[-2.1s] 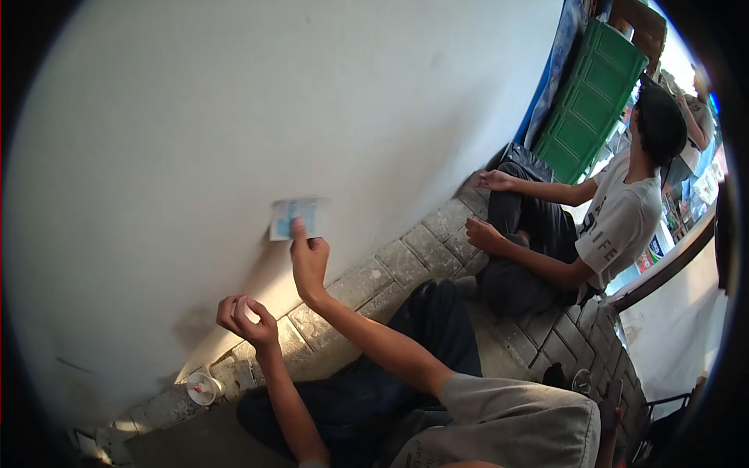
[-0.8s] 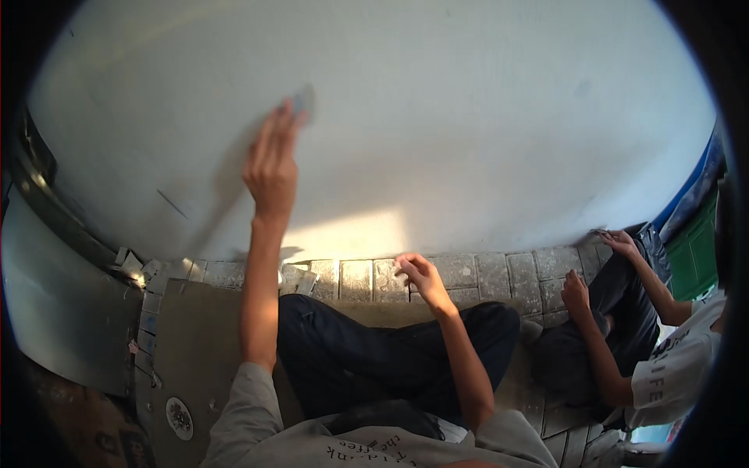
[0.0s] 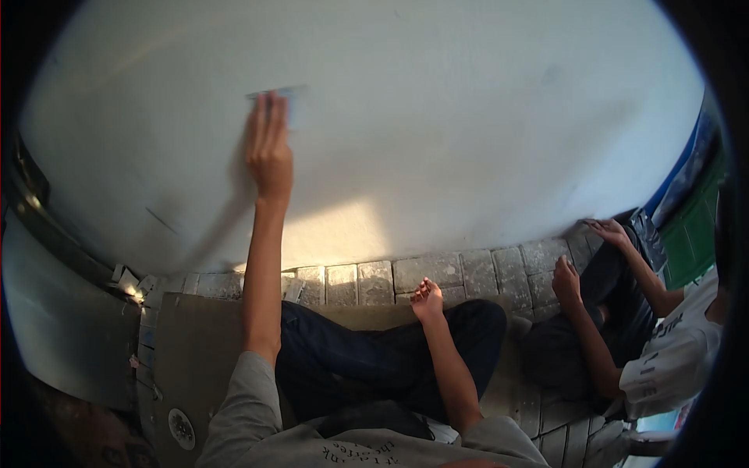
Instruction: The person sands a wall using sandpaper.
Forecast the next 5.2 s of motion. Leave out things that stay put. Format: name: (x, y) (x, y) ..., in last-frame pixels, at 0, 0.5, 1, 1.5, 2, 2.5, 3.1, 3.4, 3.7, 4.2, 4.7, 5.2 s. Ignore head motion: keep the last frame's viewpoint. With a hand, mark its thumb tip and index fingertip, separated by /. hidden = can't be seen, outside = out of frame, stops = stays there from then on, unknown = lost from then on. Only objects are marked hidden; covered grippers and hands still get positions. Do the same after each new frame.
gray sandpaper with blue print: (274, 109) (286, 117) (318, 128) (322, 116) (300, 93) (288, 96) (292, 105) (263, 103) (247, 100) (271, 96) (291, 101) (290, 118)
left hand: (279, 123)/(294, 99) (287, 134)/(299, 108) (290, 136)/(308, 110) (305, 122)/(317, 100) (298, 102)/(310, 81) (283, 109)/(295, 85) (276, 118)/(290, 87) (268, 123)/(282, 94) (260, 120)/(268, 91) (291, 117)/(302, 90) (294, 121)/(305, 93) (268, 137)/(283, 103)

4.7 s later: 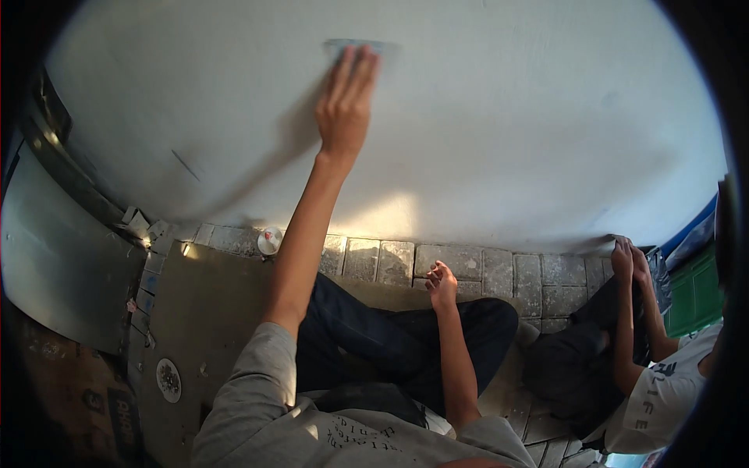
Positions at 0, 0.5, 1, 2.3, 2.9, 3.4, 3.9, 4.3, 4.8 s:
gray sandpaper with blue print: (359, 62) (355, 78) (360, 92) (345, 40) (399, 59) (398, 60) (434, 108) (435, 100) (445, 135)
left hand: (359, 83)/(377, 56) (328, 94)/(352, 61) (350, 107)/(363, 85) (357, 58)/(372, 37) (405, 68)/(427, 64) (379, 73)/(424, 75) (427, 112)/(462, 118) (423, 100)/(463, 100) (434, 131)/(474, 131)

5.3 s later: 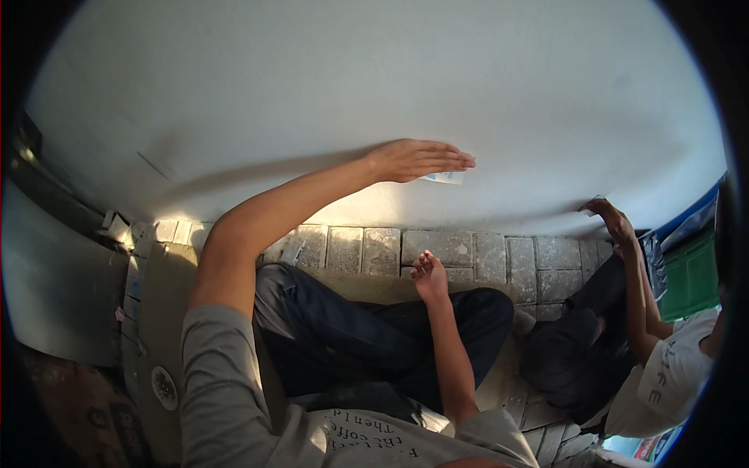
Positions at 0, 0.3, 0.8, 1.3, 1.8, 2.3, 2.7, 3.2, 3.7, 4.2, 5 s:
gray sandpaper with blue print: (440, 166) (401, 176) (356, 147) (359, 89) (397, 144) (393, 192) (407, 124) (421, 114) (435, 187) (445, 187) (452, 189)
left hand: (431, 160)/(470, 159) (392, 175)/(424, 175) (332, 141)/(371, 137) (335, 102)/(384, 89) (393, 158)/(422, 143) (391, 195)/(418, 190) (401, 139)/(431, 132) (408, 122)/(443, 118) (431, 188)/(459, 185) (442, 187)/(470, 179) (436, 187)/(470, 183)
right hand: (429, 254)/(426, 251) (430, 253)/(427, 251) (426, 254)/(425, 252) (428, 255)/(425, 252) (428, 254)/(426, 252) (429, 254)/(426, 251) (428, 254)/(425, 252) (429, 254)/(425, 251) (430, 253)/(425, 250) (430, 253)/(426, 250) (453, 207)/(455, 197)

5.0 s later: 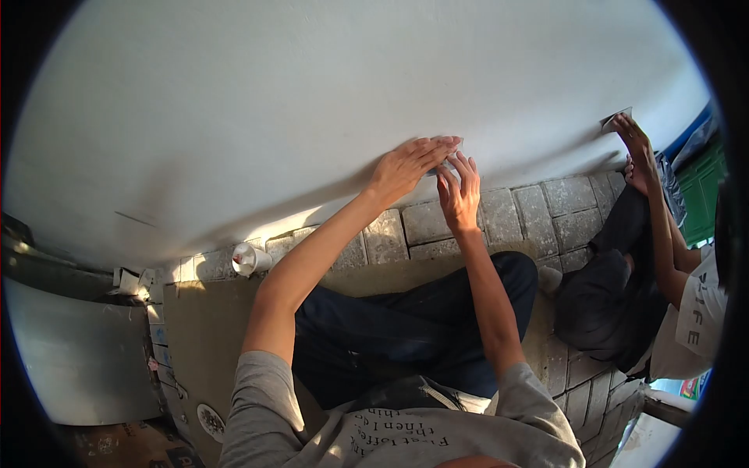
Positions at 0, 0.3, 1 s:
left hand: (420, 158)/(457, 145) (413, 170)/(433, 152) (409, 254)/(411, 244)
right hand: (446, 175)/(444, 164) (439, 169)/(441, 169) (456, 161)/(445, 140)

